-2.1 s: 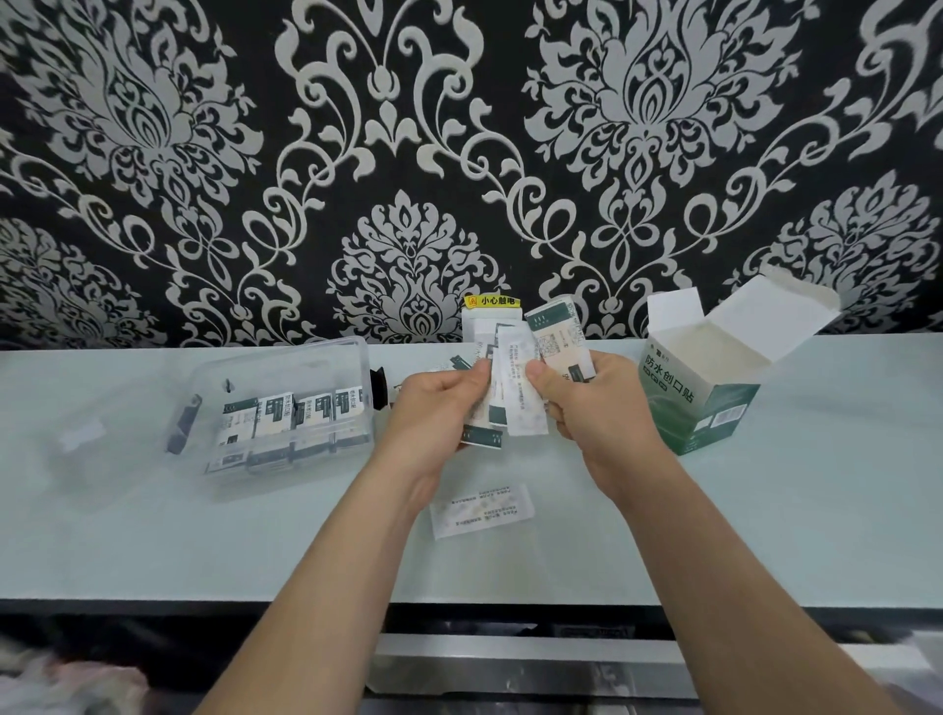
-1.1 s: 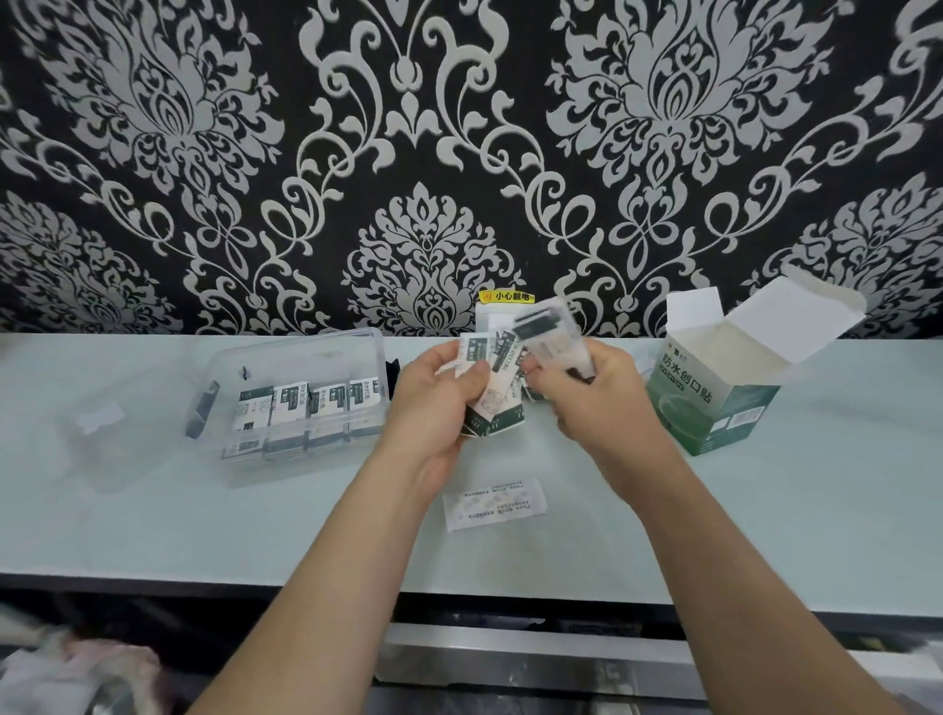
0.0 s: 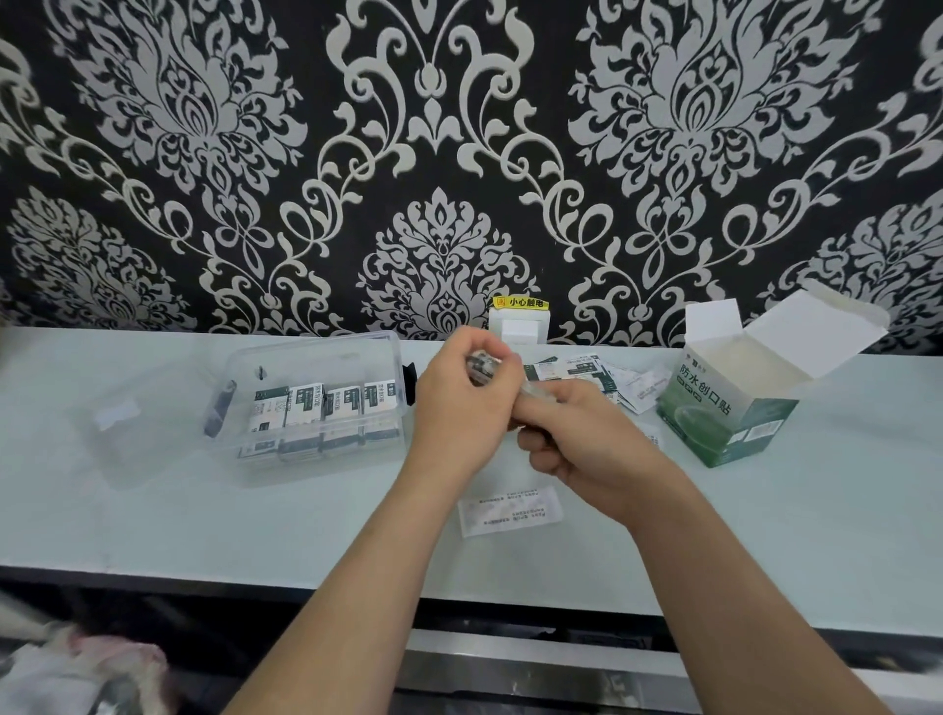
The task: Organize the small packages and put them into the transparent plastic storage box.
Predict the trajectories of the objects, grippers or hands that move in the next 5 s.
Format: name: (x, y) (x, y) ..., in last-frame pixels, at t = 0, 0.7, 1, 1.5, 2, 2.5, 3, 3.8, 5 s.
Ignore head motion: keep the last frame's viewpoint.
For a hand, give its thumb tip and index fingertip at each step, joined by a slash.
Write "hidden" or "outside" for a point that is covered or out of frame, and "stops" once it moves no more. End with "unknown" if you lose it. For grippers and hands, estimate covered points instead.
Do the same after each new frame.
stack of green and white bandage packets: (513, 383) (518, 393) (512, 391) (484, 369) (368, 300) (333, 377) (323, 396) (332, 398) (338, 402)
left hand: (516, 355)/(514, 352) (503, 339)/(499, 375) (493, 344)/(493, 390) (456, 324)/(466, 366) (359, 317)/(361, 313) (298, 376)/(307, 386) (283, 414)/(308, 405) (323, 411)/(318, 405) (496, 405)/(493, 354)
right hand: (502, 414)/(507, 420) (538, 367)/(523, 380) (523, 366)/(513, 377) (494, 350)/(487, 346) (366, 301)/(364, 291) (340, 370)/(338, 365) (340, 386)/(333, 383) (346, 376)/(339, 375) (533, 421)/(512, 388)

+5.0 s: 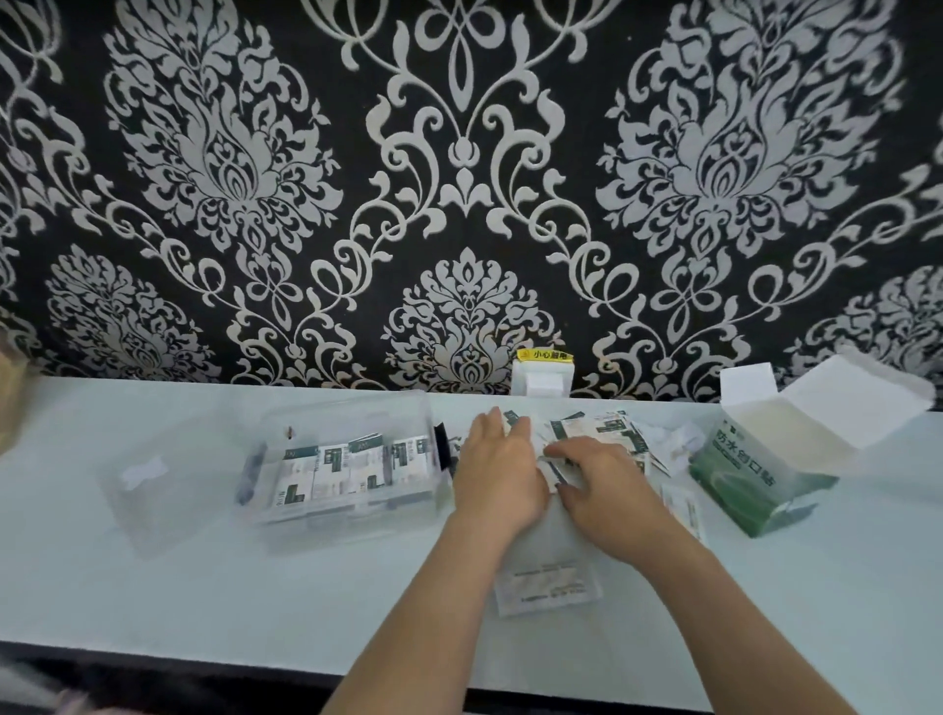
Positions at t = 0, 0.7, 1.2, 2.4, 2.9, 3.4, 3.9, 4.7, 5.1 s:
stack of green and white bandage packets: (530, 450) (533, 430) (540, 435) (540, 440) (549, 443) (546, 442) (547, 447) (565, 442) (590, 444)
left hand: (528, 467)/(523, 412) (528, 406)/(543, 423) (534, 420)/(558, 415) (529, 427)/(546, 428) (555, 434)/(562, 428) (547, 425)/(556, 425) (525, 426)/(553, 440) (557, 439)/(577, 453) (579, 429)/(604, 452)
right hand: (566, 485)/(543, 448) (558, 439)/(552, 414) (551, 431)/(551, 404) (566, 423)/(567, 407) (565, 430)/(576, 405) (567, 435)/(572, 417) (595, 433)/(584, 423) (567, 435)/(596, 403) (573, 441)/(545, 429)

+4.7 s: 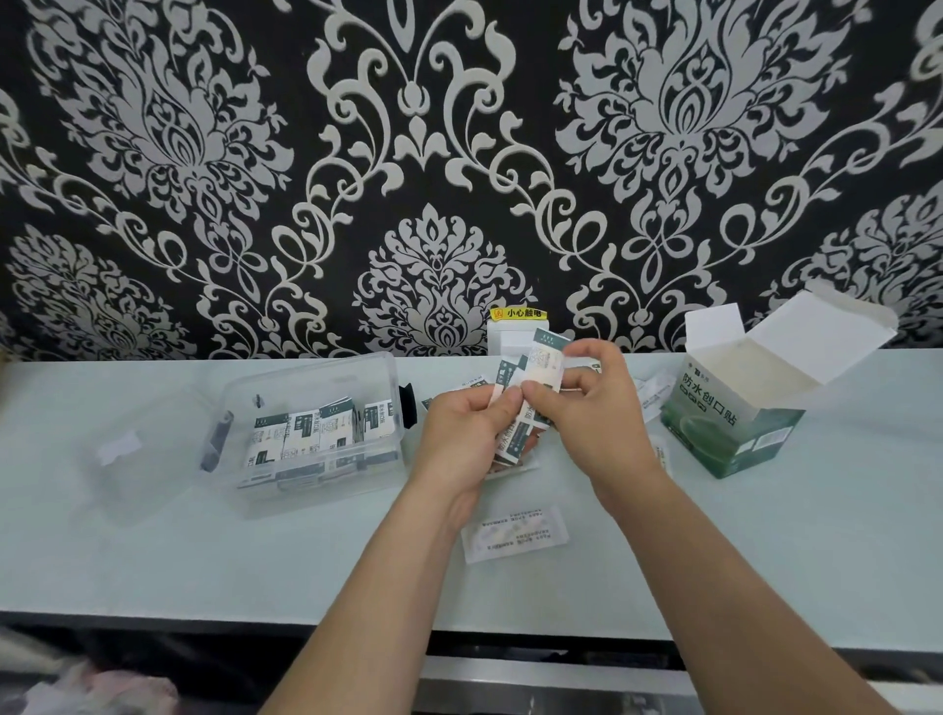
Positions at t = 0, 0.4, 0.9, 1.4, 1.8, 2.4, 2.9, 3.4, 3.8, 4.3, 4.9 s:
stack of green and white bandage packets: (526, 392) (551, 393) (587, 407) (574, 427) (571, 426) (538, 413) (576, 388) (572, 392) (552, 394) (599, 396) (580, 413)
left hand: (517, 390)/(538, 403) (539, 378)/(565, 400) (499, 464)/(501, 419) (533, 458)/(498, 452) (503, 441)/(492, 465) (521, 386)/(524, 379) (541, 394)/(575, 374) (521, 426)/(573, 420) (536, 435)/(576, 451) (510, 465)/(518, 437) (503, 429)/(499, 408)
right hand: (528, 386)/(556, 352) (535, 391)/(507, 382) (586, 414)/(565, 385) (579, 430)/(554, 411) (578, 430)/(552, 403) (541, 396)/(522, 388) (553, 388)/(550, 380) (553, 380)/(537, 378) (534, 385)/(533, 402) (592, 372)/(575, 371) (552, 398)/(547, 401)

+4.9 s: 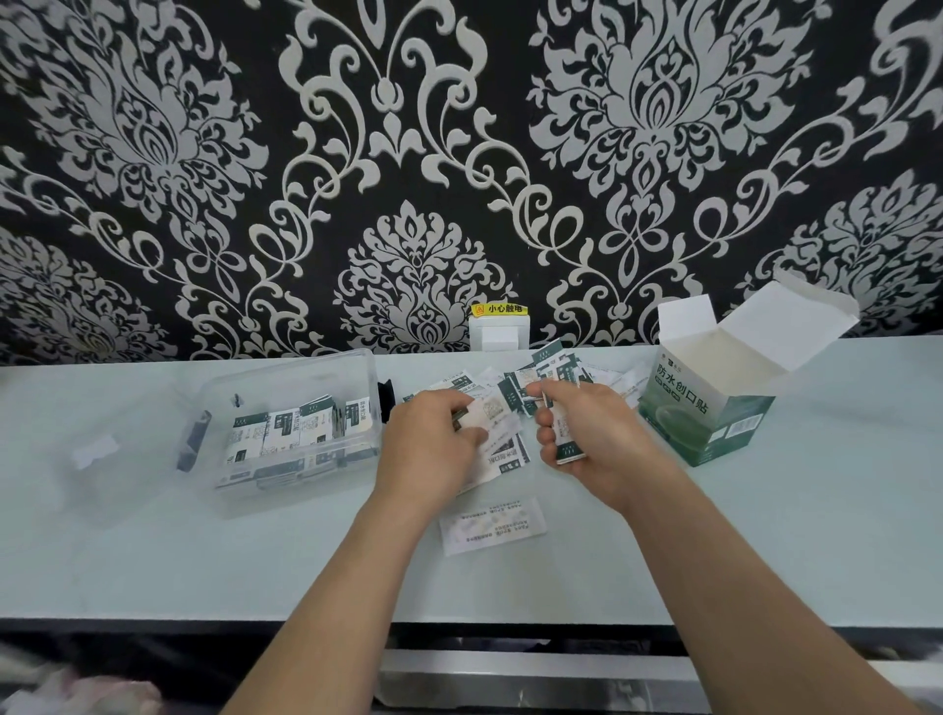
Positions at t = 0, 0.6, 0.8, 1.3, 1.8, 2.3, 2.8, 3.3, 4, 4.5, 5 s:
stack of green and white bandage packets: (557, 405) (527, 374) (527, 368) (509, 380) (476, 381) (463, 424) (464, 408) (489, 400) (425, 386) (306, 341) (333, 413)
left hand: (482, 422)/(478, 403) (475, 375)/(487, 375) (469, 364)/(498, 378) (512, 398)/(510, 408) (484, 406)/(476, 379) (528, 478)/(473, 328) (516, 448)/(484, 361) (465, 383)/(477, 373) (417, 377)/(417, 348) (313, 346)/(306, 323) (365, 423)/(342, 408)
right hand: (529, 391)/(525, 394) (506, 400)/(518, 386) (524, 393)/(521, 384) (519, 377)/(496, 376) (449, 373)/(430, 381) (453, 435)/(442, 449) (445, 379)/(441, 390) (493, 373)/(484, 388) (456, 355)/(440, 381) (400, 362)/(393, 360) (428, 417)/(411, 408)

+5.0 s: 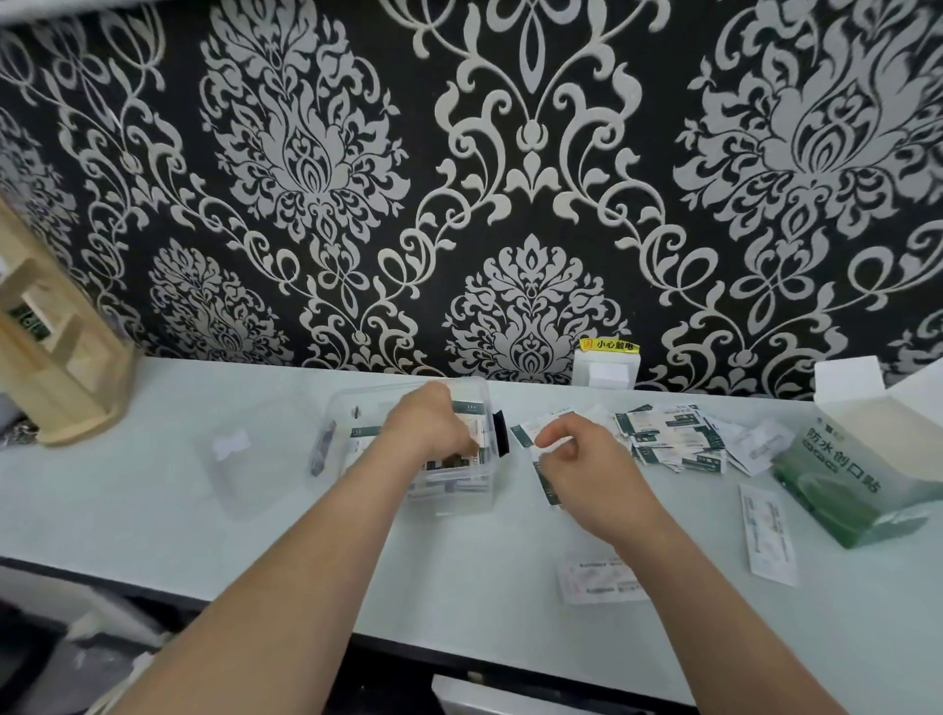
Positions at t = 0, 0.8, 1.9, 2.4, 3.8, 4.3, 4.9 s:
stack of green and white bandage packets: (449, 438) (426, 441) stops
white bandage packet: (604, 579) (626, 571) (636, 588) (622, 496) hidden hidden hidden
stack of green and white bandage packets: hidden (606, 469) (607, 450) (604, 463) (746, 454) (790, 485) (787, 490)
white bandage packet: (768, 534) (768, 534) (768, 534) (768, 534) (768, 534) (789, 551) (778, 507)
left hand: (479, 451)/(457, 434) (616, 510)/(615, 475) (596, 442)/(585, 440) (593, 437)/(588, 450) (632, 521)/(597, 468) (771, 578)/(752, 525) (706, 503)/(720, 476)
right hand: (551, 455)/(533, 444) (621, 579)/(608, 535) (621, 592)/(631, 561) (626, 483)/(633, 476) (722, 429)/(718, 394) (794, 513)/(776, 497) (783, 510)/(753, 480)

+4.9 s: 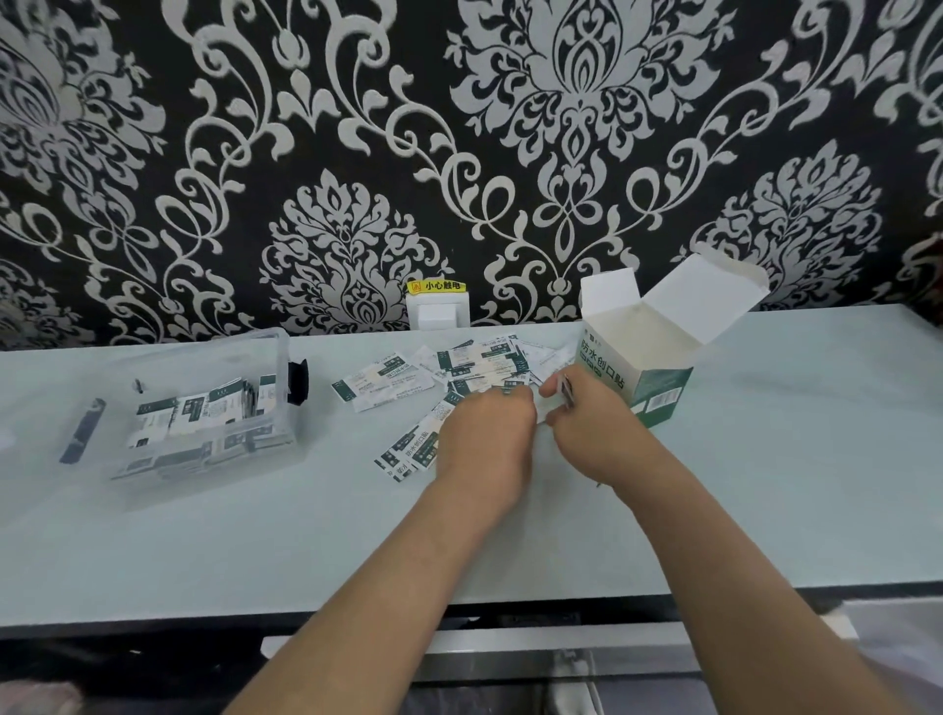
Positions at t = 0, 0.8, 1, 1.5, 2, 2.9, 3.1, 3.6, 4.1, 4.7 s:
stack of green and white bandage packets: (567, 398) (496, 382) (455, 414) (340, 384) (211, 336) (173, 418) (190, 414) stops
bunch of green and white bandage packets: (483, 366) (483, 366) (483, 366) (483, 366) (483, 366) (483, 366) (483, 366) (471, 363) (447, 392) (430, 387)
left hand: (501, 421)/(517, 395) (521, 435)/(487, 301) (490, 466)/(477, 322) (311, 369)/(331, 350) (180, 359)/(171, 344) (93, 402)/(111, 377) (107, 379)/(141, 361) (434, 402)/(425, 357) (418, 386)/(432, 382) (421, 380)/(421, 356)
right hand: (563, 416)/(541, 393) (481, 354)/(457, 357) (425, 393)/(397, 388) (362, 401)/(322, 399) (205, 340)/(200, 333) (158, 386)/(157, 389) (236, 317)/(213, 319) (460, 377)/(485, 337) (471, 375)/(447, 367) (423, 395)/(437, 407)

